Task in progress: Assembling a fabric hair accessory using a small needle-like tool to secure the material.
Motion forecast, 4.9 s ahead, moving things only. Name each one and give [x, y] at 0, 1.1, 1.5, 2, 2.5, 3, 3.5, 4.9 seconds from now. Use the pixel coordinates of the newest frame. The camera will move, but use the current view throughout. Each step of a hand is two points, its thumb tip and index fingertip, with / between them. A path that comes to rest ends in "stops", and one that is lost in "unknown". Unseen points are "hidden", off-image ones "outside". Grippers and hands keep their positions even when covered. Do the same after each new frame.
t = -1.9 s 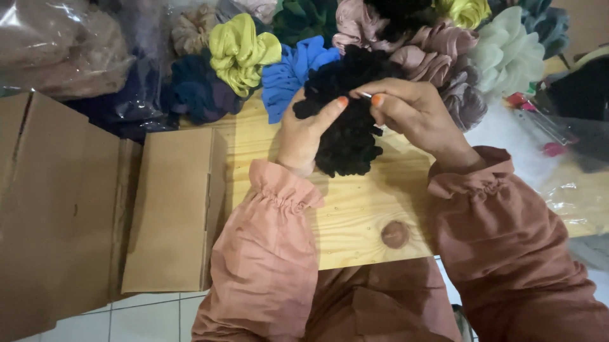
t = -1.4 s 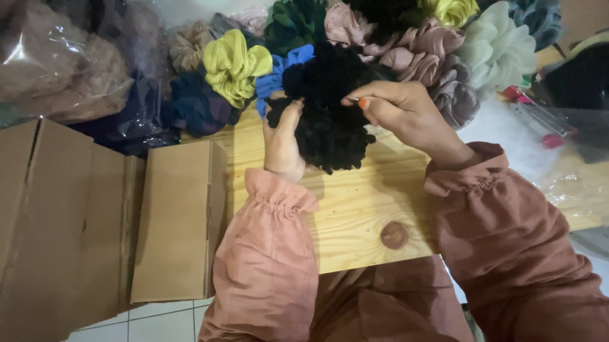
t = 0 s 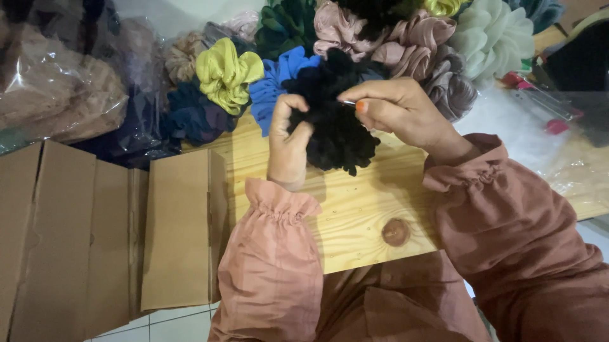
black ruffled scrunchie: [335, 112] [336, 112] [330, 108] [326, 107] [331, 115] [321, 109] [331, 122] [333, 111]
small metal thread snips: [358, 105] [353, 98] [355, 98] [367, 82] [354, 116] [354, 101] [348, 110] [366, 98]
left hand: [310, 122]/[305, 109] [330, 120]/[305, 94] [315, 109]/[307, 85] [312, 112]/[307, 92] [314, 113]/[299, 115] [303, 118]/[281, 101] [303, 93]/[301, 100] [322, 120]/[308, 105]
right hand: [360, 106]/[341, 104] [355, 97]/[338, 89] [356, 95]/[341, 97] [370, 77]/[354, 77] [356, 115]/[335, 106] [356, 98]/[339, 95] [353, 108]/[333, 97] [370, 91]/[354, 92]

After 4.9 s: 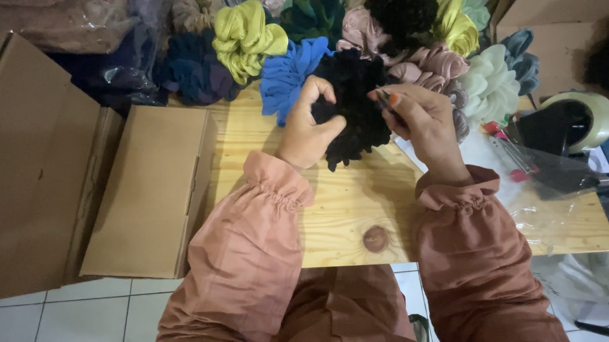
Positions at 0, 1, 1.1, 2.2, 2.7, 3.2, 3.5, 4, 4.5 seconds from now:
small metal thread snips: [389, 103] [386, 107] [388, 103] [385, 100] [377, 108] [378, 103] [377, 103] [377, 100] [371, 104]
left hand: [339, 112]/[331, 93] [335, 98]/[331, 108] [340, 109]/[329, 106] [334, 97]/[350, 102] [336, 105]/[337, 59] [344, 118]/[348, 106] [351, 109]/[335, 110] [323, 95]/[326, 82] [342, 109]/[329, 67]
right hand: [396, 97]/[379, 94] [389, 101]/[369, 96] [393, 99]/[373, 86] [385, 96]/[369, 88] [379, 107]/[362, 91] [384, 101]/[368, 96] [382, 97]/[365, 95] [380, 98]/[365, 96] [378, 107]/[362, 91]

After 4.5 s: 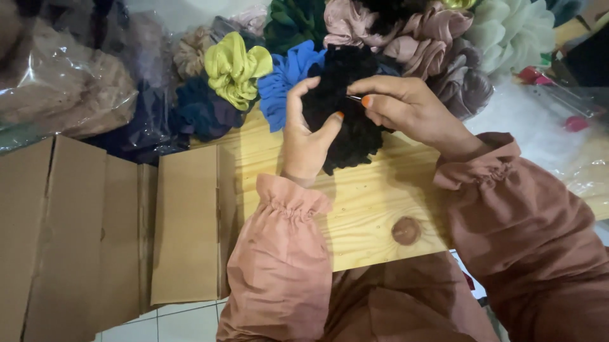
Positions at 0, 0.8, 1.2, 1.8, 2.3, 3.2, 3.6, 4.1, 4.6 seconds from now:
black ruffled scrunchie: [344, 106] [347, 110] [343, 110] [332, 103] [341, 107] [342, 105] [344, 107] [343, 107] [350, 117]
left hand: [335, 112]/[310, 75] [314, 105]/[307, 95] [309, 98]/[302, 91] [296, 103]/[289, 90] [303, 100]/[312, 116] [316, 122]/[309, 95] [332, 105]/[314, 123] [328, 109]/[301, 70] [334, 104]/[319, 97]
right hand: [369, 100]/[349, 89] [366, 94]/[350, 93] [364, 98]/[345, 94] [359, 103]/[344, 99] [363, 107]/[343, 102] [367, 92]/[350, 92] [366, 96]/[346, 91] [365, 98]/[347, 96] [363, 103]/[347, 102]

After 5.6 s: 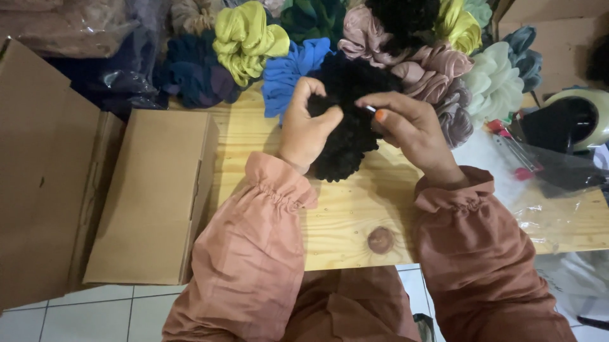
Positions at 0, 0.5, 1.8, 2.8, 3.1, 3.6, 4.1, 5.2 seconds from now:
black ruffled scrunchie: [348, 114] [351, 115] [351, 116] [347, 118] [346, 115] [348, 117] [347, 116] [340, 104]
small metal thread snips: [375, 112] [378, 107] [386, 99] [371, 124] [369, 112] [364, 127] [364, 120] [360, 93]
left hand: [338, 106]/[324, 95] [345, 122]/[340, 97] [340, 120]/[332, 107] [338, 102]/[318, 104] [329, 104]/[317, 95] [341, 91]/[330, 82] [341, 78]/[344, 57] [329, 101]/[323, 92]
right hand: [380, 113]/[362, 102] [384, 108]/[367, 98] [390, 96]/[385, 66] [373, 126]/[359, 107] [373, 112]/[366, 92] [367, 127]/[353, 106] [371, 121]/[357, 101] [364, 91]/[355, 89]

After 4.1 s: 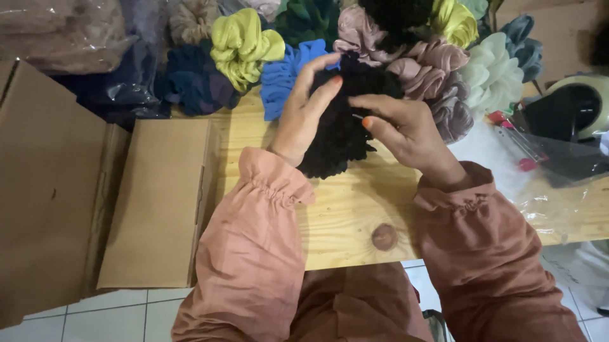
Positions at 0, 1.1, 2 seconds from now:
black ruffled scrunchie: [344, 116] [337, 104] [335, 108]
small metal thread snips: [362, 119] [356, 92] [356, 104]
left hand: [336, 79]/[338, 58] [325, 102]/[319, 93] [322, 92]/[320, 58]
right hand: [368, 119]/[354, 101] [359, 91]/[351, 88] [359, 104]/[347, 95]

